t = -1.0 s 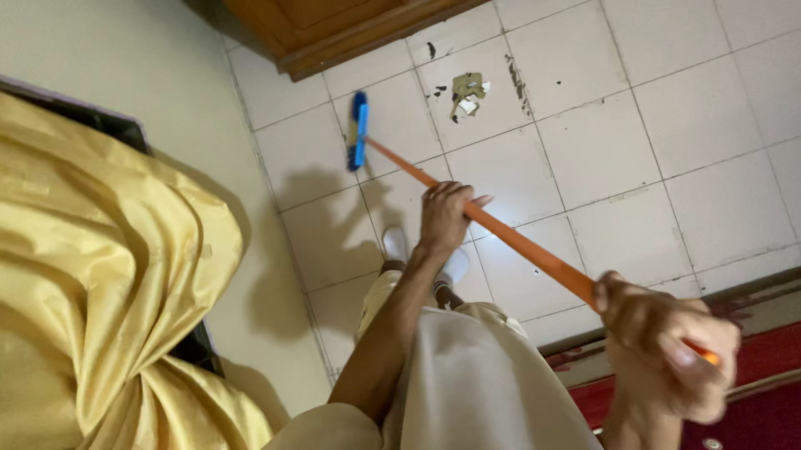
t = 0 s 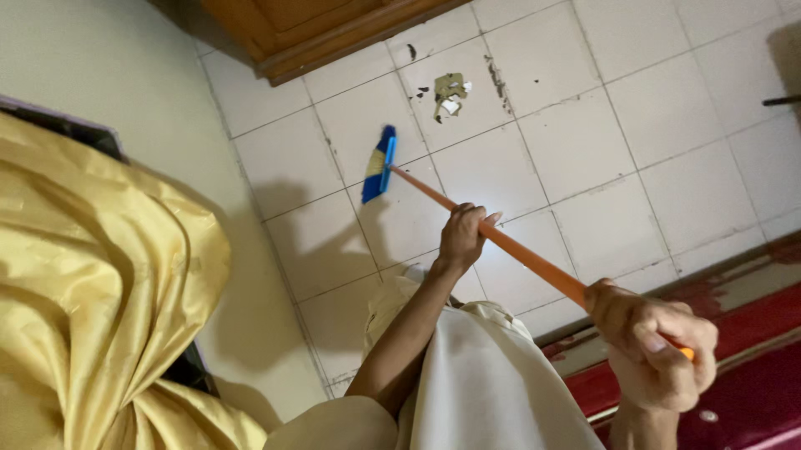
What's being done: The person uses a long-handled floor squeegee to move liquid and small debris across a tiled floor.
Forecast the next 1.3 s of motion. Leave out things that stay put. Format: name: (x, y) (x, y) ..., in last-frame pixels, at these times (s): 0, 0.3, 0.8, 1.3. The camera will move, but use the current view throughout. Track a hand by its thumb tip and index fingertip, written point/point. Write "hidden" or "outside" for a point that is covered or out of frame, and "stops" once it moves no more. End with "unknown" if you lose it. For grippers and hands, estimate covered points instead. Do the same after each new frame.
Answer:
blue floor squeegee with long orange handle: (492, 234) (541, 237) (528, 260) (421, 302)
left hand: (498, 216)/(480, 228) (553, 219)/(534, 228) (542, 240)/(523, 243) (433, 276)/(417, 284)
right hand: (645, 348)/(650, 359) (684, 405)/(686, 419) outside (601, 402)/(600, 416)

